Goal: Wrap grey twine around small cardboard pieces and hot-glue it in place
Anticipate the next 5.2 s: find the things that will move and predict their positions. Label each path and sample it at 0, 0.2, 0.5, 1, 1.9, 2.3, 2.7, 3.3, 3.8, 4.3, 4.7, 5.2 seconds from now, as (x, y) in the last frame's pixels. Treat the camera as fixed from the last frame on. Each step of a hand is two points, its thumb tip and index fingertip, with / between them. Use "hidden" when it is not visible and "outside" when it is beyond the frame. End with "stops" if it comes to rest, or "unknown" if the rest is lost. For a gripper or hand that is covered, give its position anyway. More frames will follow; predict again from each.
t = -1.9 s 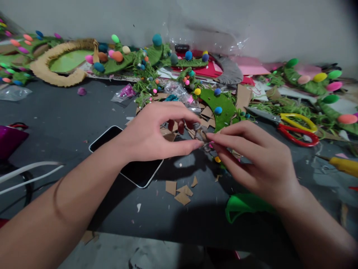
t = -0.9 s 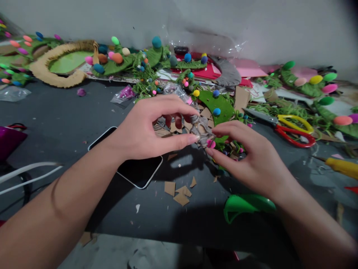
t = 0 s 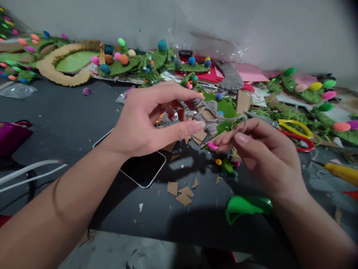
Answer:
grey twine-wrapped cardboard star: (208, 117) (208, 122) (211, 130) (210, 136) (211, 143) (203, 134) (204, 136) (211, 147) (214, 153) (214, 151) (215, 151) (214, 143)
left hand: (200, 139)/(205, 100) (202, 142)/(208, 109) (206, 143)/(212, 121) (207, 144)/(214, 126) (207, 150)/(212, 133) (199, 135)/(198, 123) (200, 138)/(200, 125) (206, 153)/(213, 138) (211, 160)/(218, 145) (213, 163)/(219, 143) (213, 162)/(221, 146) (211, 149)/(217, 132)
right hand: (234, 138)/(235, 139) (250, 130)/(249, 127) (250, 138)/(248, 135) (227, 157)/(220, 139) (230, 169)/(223, 134) (220, 150)/(218, 138) (218, 151)/(214, 141) (218, 146)/(216, 144) (220, 149)/(222, 142) (221, 159)/(222, 143) (225, 152)/(224, 142) (232, 158)/(218, 146)

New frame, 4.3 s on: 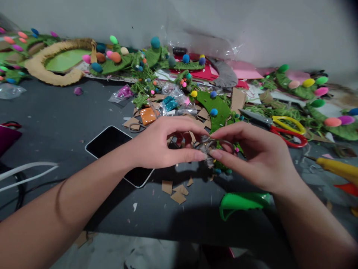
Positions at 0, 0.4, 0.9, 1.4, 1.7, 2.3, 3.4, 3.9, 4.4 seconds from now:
grey twine-wrapped cardboard star: (206, 149) (207, 149) (205, 141) (206, 139) (206, 141) (207, 137) (206, 145) (207, 142) (206, 139)
left hand: (205, 160)/(211, 140) (205, 160)/(212, 143) (202, 146)/(208, 130) (203, 145)/(206, 129) (205, 148)/(209, 130) (199, 147)/(209, 125) (203, 153)/(211, 135) (203, 149)/(210, 131) (202, 146)/(209, 128)
right hand: (213, 156)/(213, 141) (217, 149)/(216, 139) (223, 155)/(208, 143) (225, 155)/(210, 141) (225, 154)/(209, 138) (217, 146)/(212, 124) (214, 144)/(216, 141) (227, 145)/(215, 138) (226, 151)/(211, 141)

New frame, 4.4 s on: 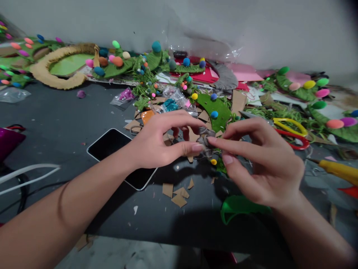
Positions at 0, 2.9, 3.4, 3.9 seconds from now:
grey twine-wrapped cardboard star: (206, 142) (196, 140) stops
red and yellow handled scissors: (276, 126) (264, 147) (264, 148) hidden
left hand: (203, 149)/(210, 131) (193, 144)/(200, 129) (192, 142)/(199, 129) (192, 141)/(197, 129)
right hand: (227, 154)/(211, 145) (284, 160)/(292, 139) (285, 160)/(293, 144) unknown

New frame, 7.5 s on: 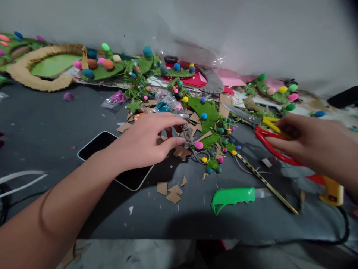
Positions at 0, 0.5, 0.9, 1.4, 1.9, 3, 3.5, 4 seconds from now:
grey twine-wrapped cardboard star: (189, 135) (195, 139) (195, 139) (198, 147) (198, 148) (202, 145) (206, 155) (209, 159)
red and yellow handled scissors: (259, 126) (244, 123) stops
yellow hot glue gun: (332, 188) (332, 188) (332, 188) (332, 188) (332, 188) (332, 188) (310, 184) (295, 181)
left hand: (183, 139)/(186, 127) (191, 140)/(195, 129) (192, 139)/(194, 130) (194, 147)/(199, 137) (195, 150)/(201, 140) (198, 149)/(202, 135) (200, 157)/(206, 143) (200, 161)/(209, 148)
right hand: (261, 135)/(277, 136) (250, 128)/(248, 123) (211, 157)/(206, 144) (211, 149)/(204, 146) (208, 149)/(202, 148) unknown

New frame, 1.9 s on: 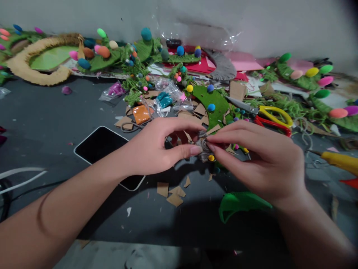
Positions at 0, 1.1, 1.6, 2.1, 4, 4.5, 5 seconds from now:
grey twine-wrapped cardboard star: (204, 145) (208, 142) (213, 154) (217, 158) (214, 149) (216, 152) (212, 147)
yellow hot glue gun: (344, 164) (344, 164) (342, 181) (340, 193) hidden hidden (357, 157)
left hand: (200, 148)/(206, 135) (203, 147)/(209, 129) (205, 157)/(213, 139) (206, 161)/(217, 145) (206, 156)/(212, 135) (209, 156)/(213, 137) (205, 149)/(210, 133)

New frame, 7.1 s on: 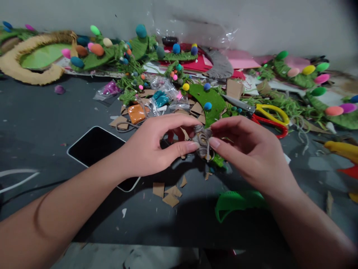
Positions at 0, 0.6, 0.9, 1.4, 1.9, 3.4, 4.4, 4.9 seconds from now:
right hand: (210, 141)/(213, 131) (229, 121)/(229, 139) (245, 115)/(240, 131) (222, 148)/(221, 118) (220, 144)/(217, 143) (221, 151)/(209, 141) (219, 156)/(206, 140) (222, 153)/(209, 133)

